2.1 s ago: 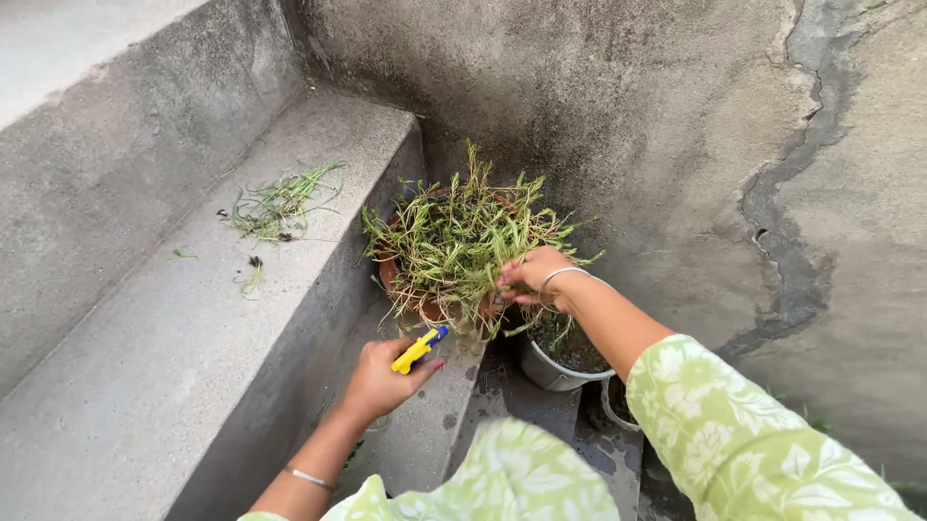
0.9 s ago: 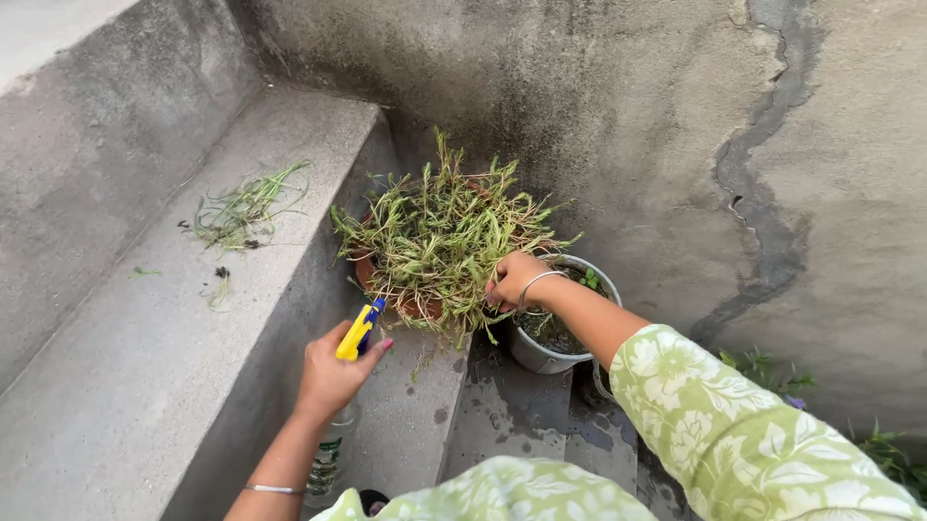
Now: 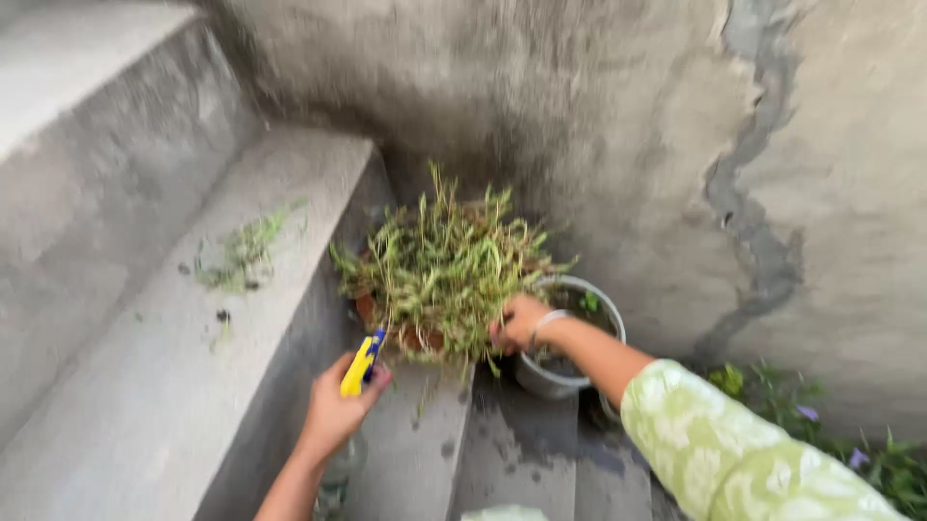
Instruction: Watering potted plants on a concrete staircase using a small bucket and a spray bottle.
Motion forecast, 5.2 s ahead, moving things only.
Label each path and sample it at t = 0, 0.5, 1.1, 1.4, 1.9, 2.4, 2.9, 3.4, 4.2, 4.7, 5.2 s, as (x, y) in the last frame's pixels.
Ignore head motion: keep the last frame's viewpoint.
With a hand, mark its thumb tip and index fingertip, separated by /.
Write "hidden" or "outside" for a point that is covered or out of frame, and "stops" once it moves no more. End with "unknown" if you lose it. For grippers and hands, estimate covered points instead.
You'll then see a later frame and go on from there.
clear spray bottle with yellow and blue trigger head: (345, 434) (354, 419) (398, 342) (477, 315) (484, 342) (472, 363) (446, 373) (427, 370) (444, 370) (501, 408) (496, 413)
left hand: (389, 380)/(376, 377) (386, 366)/(385, 373) (417, 265)/(415, 275) (472, 246)/(468, 245) (479, 294)/(472, 265) (470, 301)/(431, 273) (416, 285)/(402, 311) (398, 288)/(382, 307) (396, 287)/(382, 303) (463, 342)/(447, 345) (464, 346)/(449, 351)
right hand: (495, 345)/(496, 336) (500, 349)/(501, 342) (560, 393)/(560, 356) (505, 398)/(534, 312) (496, 400)/(517, 331) (483, 431)/(482, 353) (456, 418)/(459, 344) (447, 434)/(452, 352) (458, 429)/(460, 345) (516, 458)/(513, 384) (516, 465)/(521, 386)

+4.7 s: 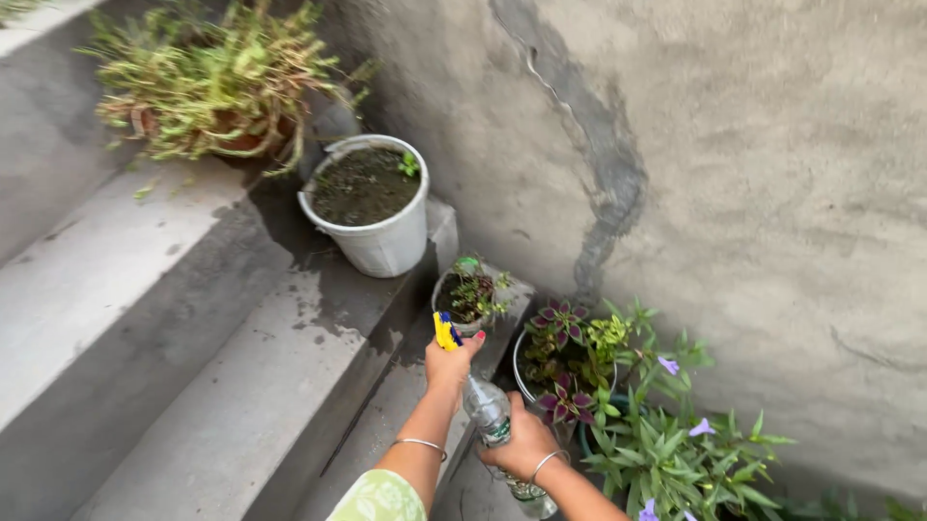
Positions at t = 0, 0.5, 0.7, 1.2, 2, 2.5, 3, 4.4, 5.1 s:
clear spray bottle with yellow and blue trigger head: (487, 407) (481, 411) (477, 407) (479, 407) (463, 405) (409, 401) (379, 408) (432, 393) (498, 389)
left hand: (480, 334)/(465, 331) (479, 341)/(465, 340) (471, 339)/(458, 343) (479, 342)/(463, 339) (469, 325)/(454, 338) (425, 326)/(413, 330) (385, 335)/(376, 337) (465, 338)/(415, 312) (484, 338)/(515, 289)
right hand: (481, 454)/(507, 392) (478, 461)/(513, 399) (476, 462)/(502, 404) (474, 463)/(502, 407) (458, 459)/(485, 403) (390, 469)/(440, 416) (374, 474)/(417, 407) (405, 427)/(449, 344) (497, 365)/(531, 338)

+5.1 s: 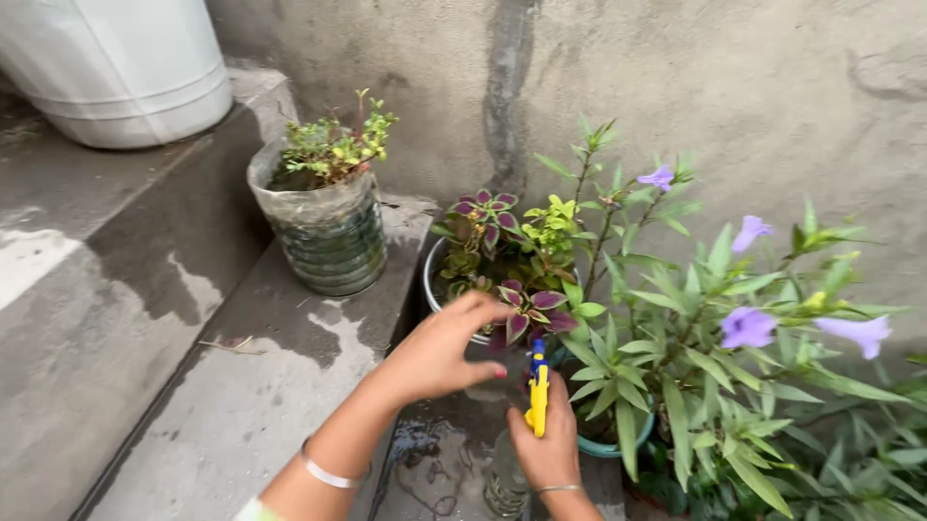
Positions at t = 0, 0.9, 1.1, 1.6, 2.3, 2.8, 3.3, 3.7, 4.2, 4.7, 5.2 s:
clear spray bottle with yellow and blue trigger head: (521, 437) (528, 440) (526, 443) (532, 443) (534, 439) (512, 431) (519, 430) (516, 447) (535, 435) (534, 457) (537, 438)
left hand: (503, 383)/(522, 316) (509, 301)/(505, 294) (503, 296)/(499, 290) (502, 303)/(497, 298) (496, 313)/(483, 287) (486, 300)/(468, 277) (478, 301)/(464, 282) (483, 308)/(475, 290) (500, 327)/(510, 290) (517, 318)/(510, 307) (498, 305)/(494, 301)
right hand: (511, 409)/(538, 367) (515, 413)/(529, 392) (517, 413)/(533, 392) (522, 418)/(539, 390) (512, 411)/(529, 381) (494, 403)/(517, 379) (503, 402)/(524, 387) (506, 417)/(526, 380) (523, 411)/(536, 370) (520, 426)/(534, 391) (531, 401)/(549, 386)

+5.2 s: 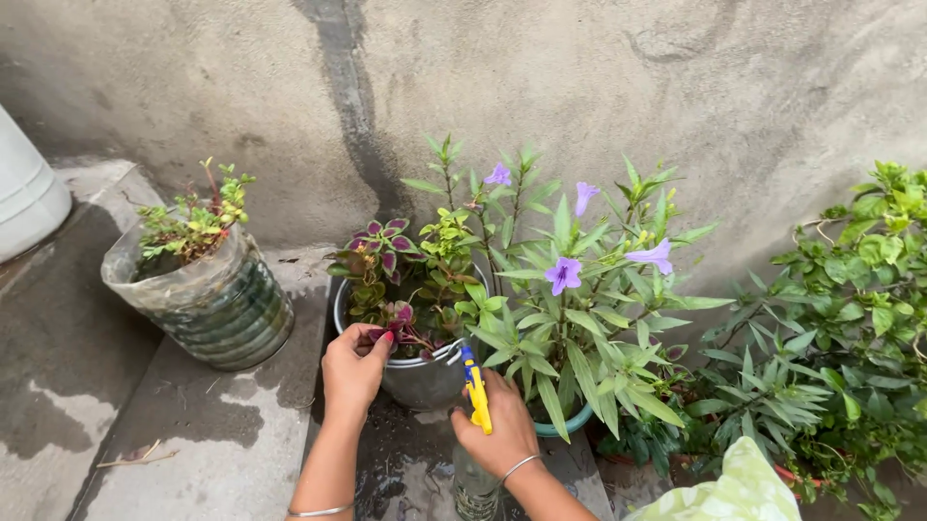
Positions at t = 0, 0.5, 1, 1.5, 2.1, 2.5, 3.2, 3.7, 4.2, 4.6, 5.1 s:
clear spray bottle with yellow and blue trigger head: (477, 446) (471, 421) (440, 433) (417, 437) (416, 436) (424, 434) (418, 427) (413, 424) (407, 424) (397, 424) (390, 417)
left hand: (389, 336)/(385, 334) (380, 336)/(375, 335) (352, 326)/(358, 325) (322, 322)/(332, 312) (330, 268)/(308, 258) (308, 286)/(295, 283) (293, 308)/(291, 305) (293, 322)/(295, 313) (297, 320)/(297, 313) (299, 323)/(299, 316) (304, 326)/(304, 319)
right hand: (456, 413)/(468, 389) (448, 396)/(466, 380) (412, 427)/(426, 401) (390, 432)/(407, 401) (376, 445)/(398, 397) (381, 437)/(405, 401) (385, 433)/(405, 402) (384, 425)/(397, 391) (375, 421)/(392, 385) (364, 416)/(389, 394) (352, 408)/(384, 383)

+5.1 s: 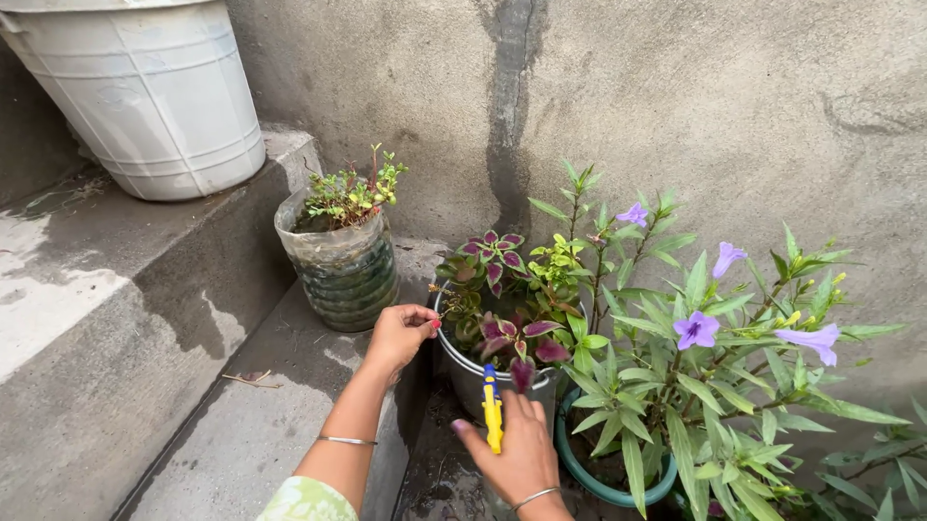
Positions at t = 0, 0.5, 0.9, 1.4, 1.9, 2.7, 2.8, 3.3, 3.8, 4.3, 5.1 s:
clear spray bottle with yellow and blue trigger head: (495, 449) (503, 445) (507, 465) (516, 474) (533, 480) (542, 487) (543, 490) (536, 493) (544, 481) (544, 471) (537, 489)
left hand: (436, 326)/(438, 320) (438, 321)/(440, 317) (440, 323)/(442, 319) (442, 311)/(443, 304) (438, 334)/(439, 328) (435, 332)/(436, 325) (435, 331)/(436, 324) (433, 329)/(433, 322) (432, 331)/(432, 324) (478, 360)/(474, 341) (559, 460)/(516, 395)
right hand: (466, 424)/(499, 413) (481, 423)/(503, 412) (486, 425)/(507, 420) (490, 429)/(510, 424) (509, 428)/(537, 433) (523, 423)/(562, 433) (524, 425)/(562, 434) (514, 432)/(545, 434) (511, 431)/(541, 436) (512, 429)/(542, 428) (606, 405)/(618, 376)

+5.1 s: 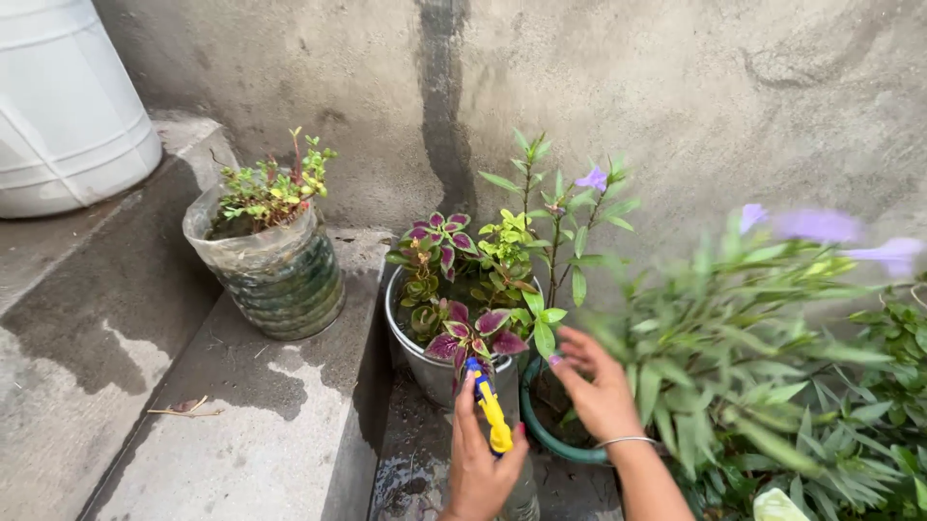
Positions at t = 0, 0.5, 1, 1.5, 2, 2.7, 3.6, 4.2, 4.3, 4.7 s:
clear spray bottle with yellow and blue trigger head: (501, 463) (442, 446) (371, 379) (351, 385) (346, 379) (372, 368) (389, 386) (413, 401) stops
left hand: (519, 430)/(466, 375) (449, 389)/(424, 345) (400, 251)/(391, 197) (441, 320)/(424, 324) (433, 295)/(429, 296) (425, 315)/(445, 307) (439, 328)/(462, 307) (474, 326)/(486, 314) (485, 328)/(494, 306) (475, 326)/(482, 287)
right hand: (557, 365)/(564, 335) (552, 334)/(547, 318) (360, 452)/(369, 370) (314, 437)/(335, 382) (405, 409)/(432, 357) (599, 306)/(602, 297) (551, 251)/(548, 265) (549, 319)/(552, 332) (554, 328)/(550, 333) (556, 336)/(550, 336)

